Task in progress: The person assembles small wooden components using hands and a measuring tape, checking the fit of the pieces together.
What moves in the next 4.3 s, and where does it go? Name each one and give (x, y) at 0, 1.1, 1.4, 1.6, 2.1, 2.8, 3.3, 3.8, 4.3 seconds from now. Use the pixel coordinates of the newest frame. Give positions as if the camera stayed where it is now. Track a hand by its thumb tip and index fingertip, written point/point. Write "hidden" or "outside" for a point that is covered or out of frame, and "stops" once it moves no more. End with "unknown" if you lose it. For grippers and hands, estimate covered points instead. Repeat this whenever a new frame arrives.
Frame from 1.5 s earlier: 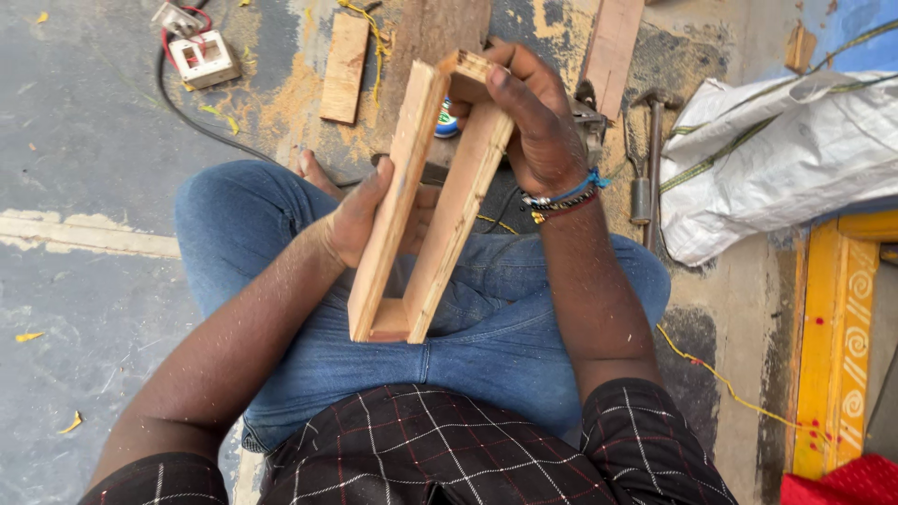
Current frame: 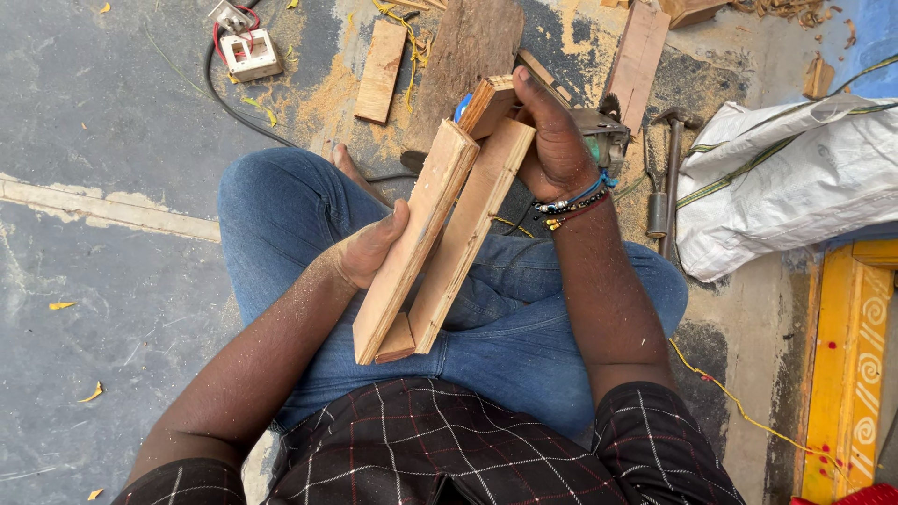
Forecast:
long plywood strip: (471, 234) (450, 256) (448, 263) (446, 267) (445, 267) (448, 262) (448, 264) (469, 252) (465, 259)
small square plywood block: (487, 105) (543, 59) (524, 73) (502, 59) (495, 60) (488, 70) (465, 101) (473, 113) (487, 129)
left hand: (397, 203)/(443, 227) (404, 213)/(452, 239) (406, 214)/(452, 239) (407, 213)/(451, 240) (407, 213)/(450, 238) (410, 214)/(451, 238) (409, 212)/(454, 239) (387, 189)/(440, 205) (393, 185)/(443, 202)
right hand: (528, 77)/(491, 76) (498, 111)/(580, 41) (482, 114)/(549, 61) (485, 107)/(528, 51) (498, 109)/(530, 41) (516, 105)/(519, 75) (479, 126)/(483, 89) (483, 125)/(493, 95) (472, 132)/(473, 110)

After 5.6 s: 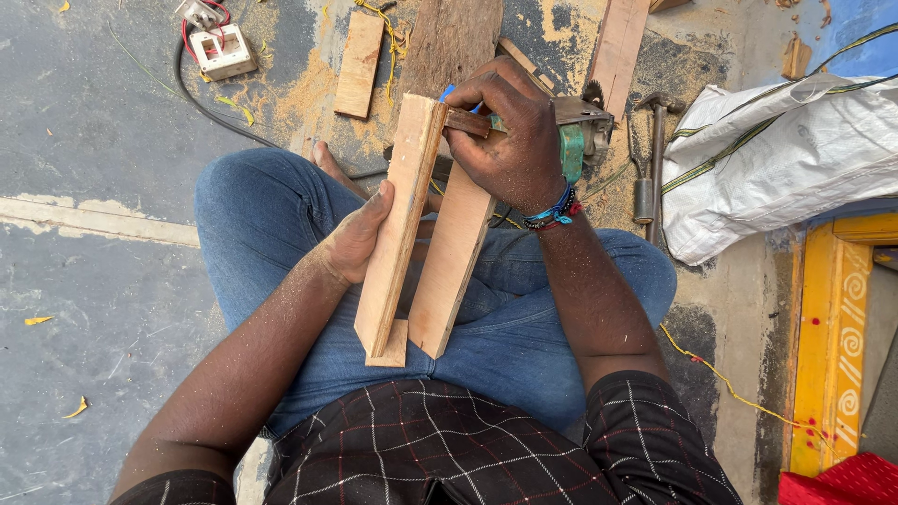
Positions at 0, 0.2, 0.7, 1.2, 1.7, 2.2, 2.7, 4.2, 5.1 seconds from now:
long plywood strip: (398, 226) (399, 224) (396, 222) (398, 204) (525, 137) (529, 129) (497, 151) (464, 161) (485, 173)
long plywood strip: (453, 254) (452, 252) (444, 248) (456, 224) (561, 210) (549, 212) (545, 212) (531, 190) (540, 186)
small square plywood block: (467, 122) (466, 119) (466, 116) (474, 92) (598, 116) (574, 119) (558, 129) (512, 80) (543, 107)
left hand: (380, 183)/(432, 197) (381, 183)/(432, 197) (382, 182)/(431, 195) (389, 170)/(435, 178) (515, 146)/(521, 89) (556, 150)/(548, 40) (533, 151)/(539, 90) (488, 94)/(468, 60) (509, 120)/(495, 83)
right hand: (449, 120)/(455, 102) (452, 122)/(455, 99) (448, 123)/(455, 97) (471, 100)/(460, 73) (574, 146)/(585, 106) (570, 151)/(573, 110) (556, 164)/(569, 111) (575, 137)/(571, 93) (574, 137)/(585, 91)

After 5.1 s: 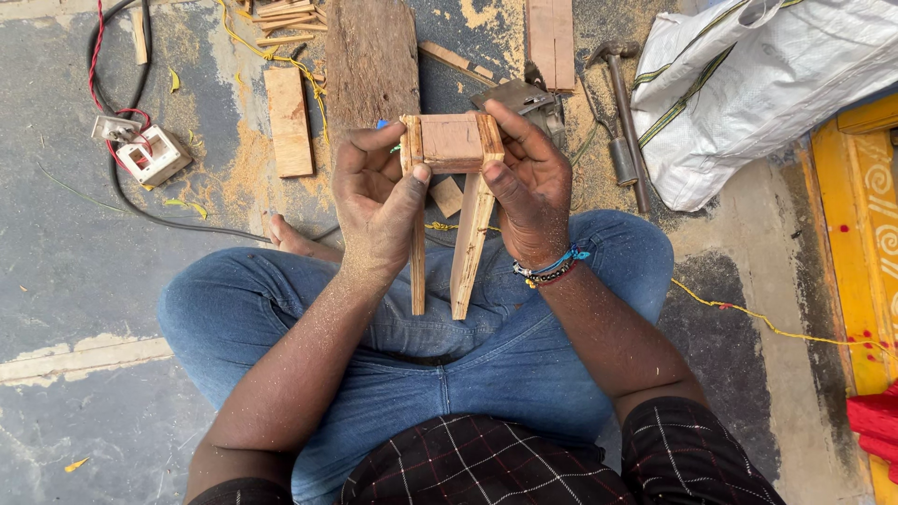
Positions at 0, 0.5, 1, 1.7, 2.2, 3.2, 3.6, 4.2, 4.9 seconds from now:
long plywood strip: (476, 222) (477, 217) (477, 219) (472, 218) (472, 221) (473, 237) (477, 238) stops
small square plywood block: (452, 140) (451, 143) (452, 144) (452, 144) (451, 145) (464, 155) (470, 158) (455, 143) (455, 149)
left hand: (421, 166)/(397, 130) (423, 173)/(394, 137) (423, 177)/(394, 138) (422, 174)/(398, 139) (425, 176)/(397, 142) (437, 193)/(410, 158) (444, 192)/(417, 155) (425, 173)/(399, 137) (423, 171)/(402, 136)
right hand: (489, 167)/(495, 105) (489, 175)/(499, 104) (492, 174)/(496, 105) (490, 172)/(498, 107) (486, 171)/(504, 133) (487, 188)/(513, 164) (498, 191)/(523, 161) (489, 177)/(506, 143) (490, 181)/(502, 149)

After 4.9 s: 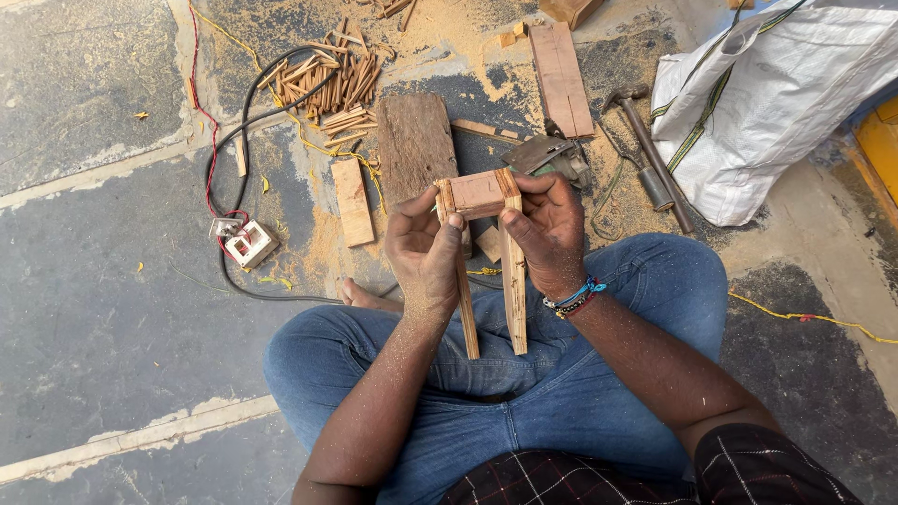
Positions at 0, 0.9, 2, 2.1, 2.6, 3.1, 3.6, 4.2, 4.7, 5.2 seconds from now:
long plywood strip: (460, 274) (466, 287) (465, 292) (466, 293) (465, 293) (472, 304) (466, 283) stops
long plywood strip: (512, 267) (517, 286) (516, 290) (517, 291) (516, 284) (524, 290) (521, 271) stops
small square plywood block: (477, 194) (484, 191) (484, 193) (485, 193) (483, 196) (498, 207) (488, 194) stops
left hand: (454, 216)/(434, 192) (452, 209)/(446, 188) (461, 204)/(447, 188) (460, 205)/(447, 191) (459, 213)/(445, 197) (477, 228)/(460, 209) (467, 219)/(447, 195) stops
right hand: (509, 214)/(518, 186) (513, 196)/(518, 186) (512, 197)/(516, 188) (511, 199)/(516, 189) (526, 197)/(522, 196) (535, 204)/(532, 209) (536, 192)/(527, 186) stops

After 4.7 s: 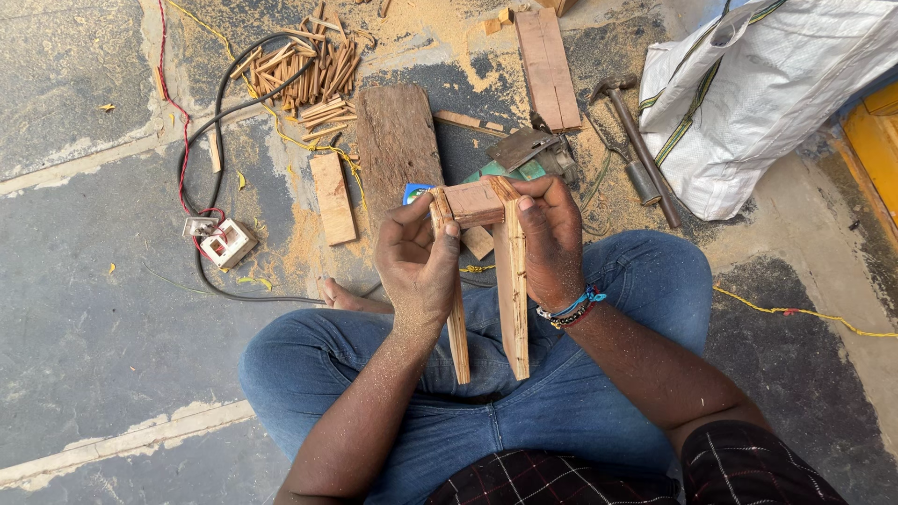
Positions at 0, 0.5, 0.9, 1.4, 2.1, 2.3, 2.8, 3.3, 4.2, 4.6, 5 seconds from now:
left hand: (451, 225)/(428, 202) (456, 224)/(431, 199) (453, 222)/(431, 200) (452, 222)/(435, 196) (455, 225)/(430, 199) (455, 224)/(430, 198) (456, 228)/(431, 201) (461, 232)/(436, 206) (472, 240)/(444, 211) (465, 233)/(440, 204) (463, 233)/(440, 205)
right hand: (525, 200)/(516, 192) (526, 200)/(517, 192) (518, 206)/(517, 194) (511, 209)/(520, 192) (509, 212)/(517, 192) (511, 210)/(517, 192) (512, 210)/(520, 191) (515, 218)/(523, 199) (523, 227)/(532, 206) (518, 227)/(529, 202) (516, 224)/(527, 201)

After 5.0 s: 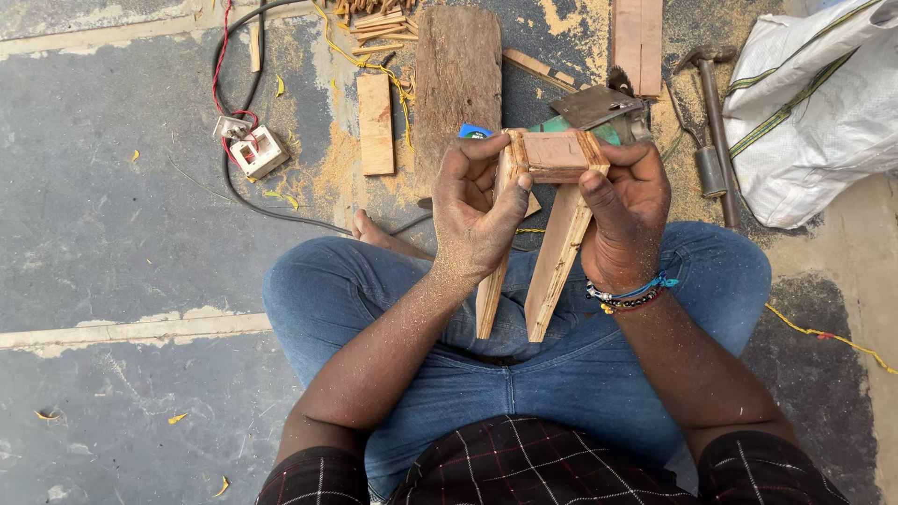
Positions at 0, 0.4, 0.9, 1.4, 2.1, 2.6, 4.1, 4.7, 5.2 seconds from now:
long plywood strip: (498, 236) (501, 240) (506, 233) (504, 231) (502, 238) (501, 241) (500, 254) (494, 256) (562, 197)
long plywood strip: (563, 243) (567, 243) (566, 238) (566, 233) (569, 240) (568, 241) (564, 257) (551, 260) (630, 248)
small square plywood block: (553, 154) (559, 152) (556, 147) (554, 148) (552, 150) (546, 148) (552, 150) (554, 167) (658, 151)
left hand: (523, 178)/(503, 141) (523, 173)/(509, 138) (523, 173)/(503, 138) (523, 175)/(502, 138) (517, 175)/(500, 142) (515, 169)/(496, 140) (525, 173)/(506, 144) (530, 192)/(506, 157) (595, 205)/(584, 123)
right hand: (591, 178)/(604, 154) (595, 171)/(606, 152) (591, 171)/(606, 147) (591, 176)/(611, 149) (589, 175)/(608, 151) (584, 169)/(595, 147) (592, 166)/(601, 159) (595, 186)/(603, 174) (710, 222)/(719, 159)

